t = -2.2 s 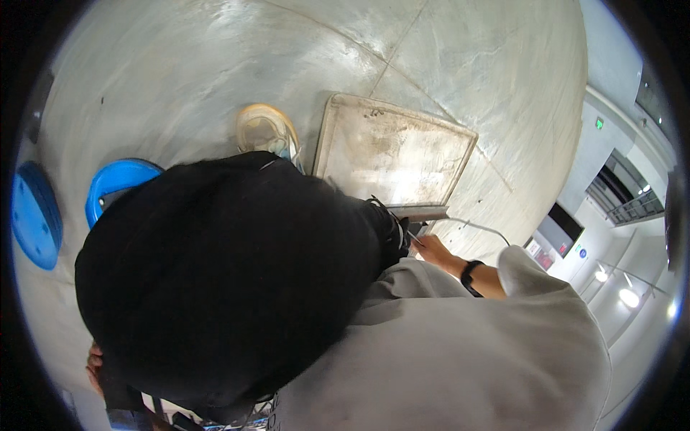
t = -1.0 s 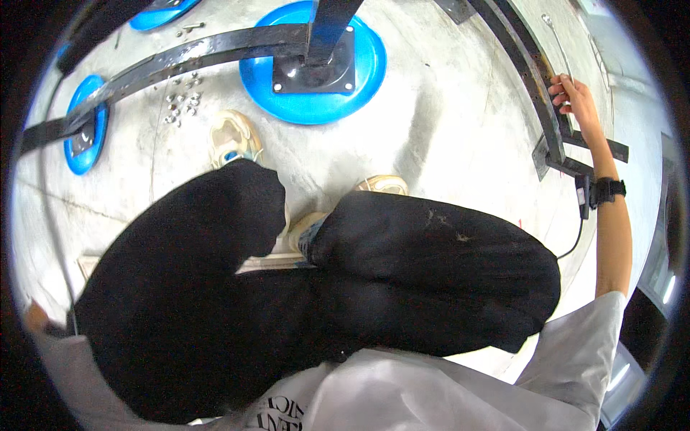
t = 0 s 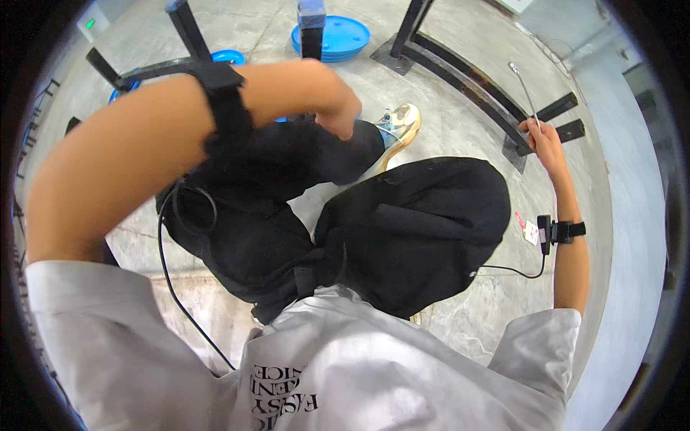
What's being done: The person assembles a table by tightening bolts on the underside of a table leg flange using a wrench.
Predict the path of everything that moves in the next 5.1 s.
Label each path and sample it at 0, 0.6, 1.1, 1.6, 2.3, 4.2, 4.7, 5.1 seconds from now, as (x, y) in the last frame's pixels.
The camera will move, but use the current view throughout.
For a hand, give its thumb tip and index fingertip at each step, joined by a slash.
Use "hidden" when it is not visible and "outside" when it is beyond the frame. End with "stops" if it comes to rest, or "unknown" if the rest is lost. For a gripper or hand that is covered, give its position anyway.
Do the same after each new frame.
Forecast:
silver combination wrench: (528, 99) (536, 290) (347, 145) (323, 146) (340, 128) (353, 139) (342, 145) (339, 156)
left hand: (347, 138)/(322, 124) (356, 147)/(347, 148) (338, 166)/(330, 166) (312, 164)/(313, 160) (306, 217)/(316, 206) (314, 67)/(300, 51) (307, 68)/(295, 63) (307, 67)/(295, 66)
right hand: (529, 120)/(522, 132) (523, 300)/(511, 301) (339, 153)/(332, 139) (331, 170)/(321, 160) (344, 152)/(347, 151) (353, 138)/(358, 149) (351, 148)/(353, 156) (341, 155)/(344, 165)

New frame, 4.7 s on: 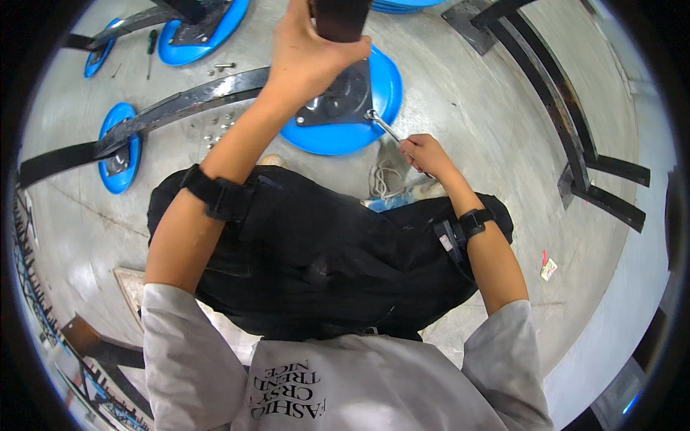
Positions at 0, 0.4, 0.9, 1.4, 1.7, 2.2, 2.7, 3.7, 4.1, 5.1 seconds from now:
silver combination wrench: (396, 138) (389, 152) (389, 146) (400, 123) (398, 110) (409, 132) (400, 134) (385, 138) (376, 159) (395, 117)
left hand: (374, 43)/(352, 27) (374, 40)/(350, 32) (369, 46)/(350, 31) (364, 47)/(358, 41) (365, 48)/(352, 43) (365, 41)/outside (335, 72)/(324, 60) (350, 177)/(350, 160) (357, 169)/(355, 155) (354, 175)/(353, 159)
right hand: (407, 145)/(407, 156) (391, 152)/(393, 165) (390, 149)/(391, 166) (401, 130)/(411, 134) (405, 113)/(420, 113) (439, 147)/(432, 142) (373, 139)/(370, 138) (391, 149)/(388, 153) (378, 161)/(375, 169) (404, 120)/(419, 122)

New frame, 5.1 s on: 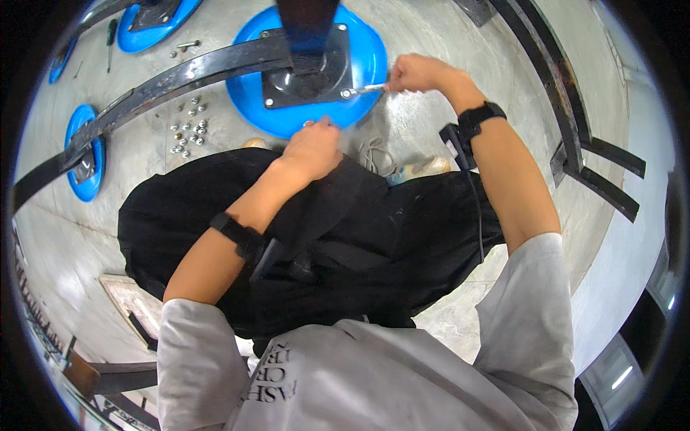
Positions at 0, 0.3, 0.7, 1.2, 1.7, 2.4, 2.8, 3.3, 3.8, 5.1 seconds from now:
silver combination wrench: (379, 87) (378, 80) (361, 67) (384, 79) (359, 129) (361, 117) (383, 94) (405, 101) (390, 119) (426, 133)
left hand: (336, 154)/(333, 135) (330, 155)/(330, 133) (332, 158)/(331, 135) (341, 155)/(336, 139) (342, 151)/(337, 134) (361, 149)/(347, 141) (351, 264)/(348, 262) (351, 205)/(358, 184) (311, 253)/(314, 247) (365, 254)/(345, 219)
right hand: (391, 91)/(407, 93) (388, 79)/(401, 75) (375, 60)/(379, 46) (395, 80)/(406, 79) (364, 136)/(360, 148) (365, 126)/(361, 136) (382, 107)/(379, 107) (408, 109)/(400, 116) (393, 125)/(384, 130) (427, 141)/(413, 140)

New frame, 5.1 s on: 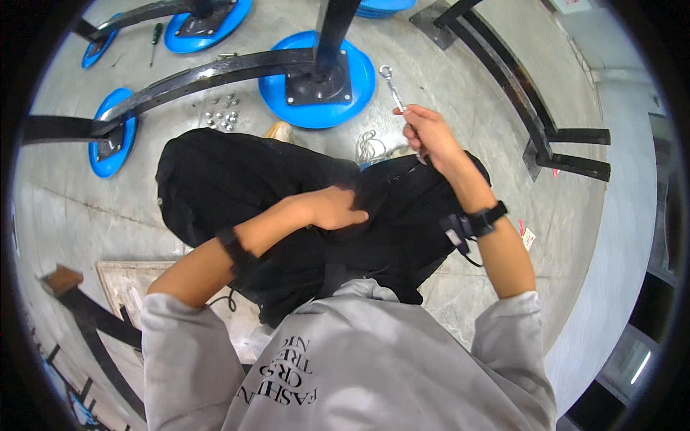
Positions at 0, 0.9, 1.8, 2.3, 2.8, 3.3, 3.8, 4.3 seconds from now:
silver combination wrench: (402, 110) (346, 136) (378, 69) (347, 128) (354, 135) (360, 83) (356, 126) (354, 123)
left hand: (365, 212)/(346, 194) (322, 13)/(331, 5) (346, 44)/(332, 23) (355, 41)/(337, 6) (355, 39)/(339, 4) (353, 40)/(339, 5) (358, 38)/(342, 1) (350, 32)/outside
right hand: (403, 114)/(394, 117) (345, 136)/(341, 140) (381, 74)/(387, 76) (348, 126)/(343, 136) (356, 133)/(354, 139) (367, 87)/(374, 87) (356, 120)/(353, 127) (351, 119)/(349, 125)

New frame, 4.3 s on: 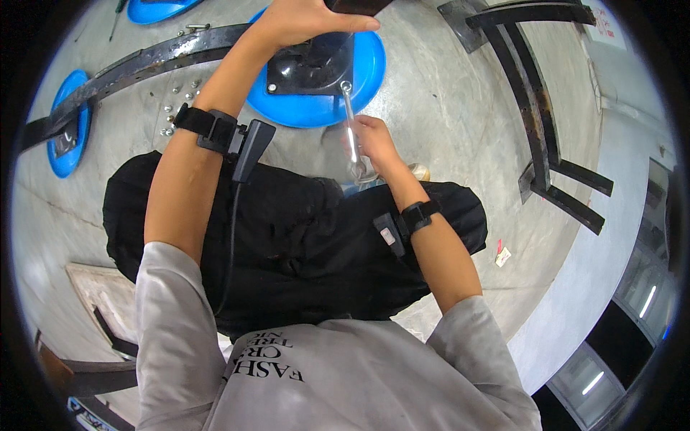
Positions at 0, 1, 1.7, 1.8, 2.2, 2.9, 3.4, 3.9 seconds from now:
silver combination wrench: (351, 127) (381, 84) (357, 111) (348, 116) (338, 114) (356, 104) (337, 115) (370, 82)
left hand: (382, 28)/outside (344, 19)/outside (349, 7)/outside (350, 10)/outside (350, 9)/outside (344, 4)/outside (332, 2)/outside (336, 3)/outside
right hand: (350, 123)/(345, 128) (393, 93)/(386, 93) (357, 108)/(352, 115) (352, 109)/(345, 116) (341, 108)/(332, 117) (361, 103)/(357, 112) (338, 108)/(335, 122) (384, 88)/(384, 97)

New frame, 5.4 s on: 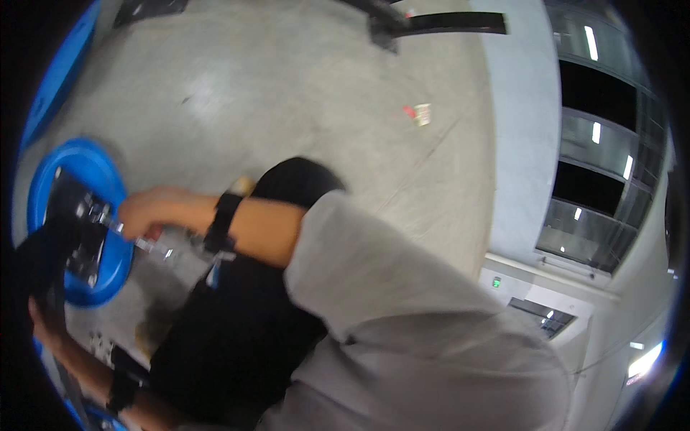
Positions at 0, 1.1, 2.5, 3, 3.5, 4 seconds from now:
silver combination wrench: (132, 235) (146, 167) (155, 222) (148, 169) (147, 190) (155, 224)
right hand: (134, 236)/(143, 239) (159, 165)/(167, 163) (152, 221)/(166, 226) (158, 164)/(171, 158) (151, 185)/(158, 189) (156, 225)/(164, 229)

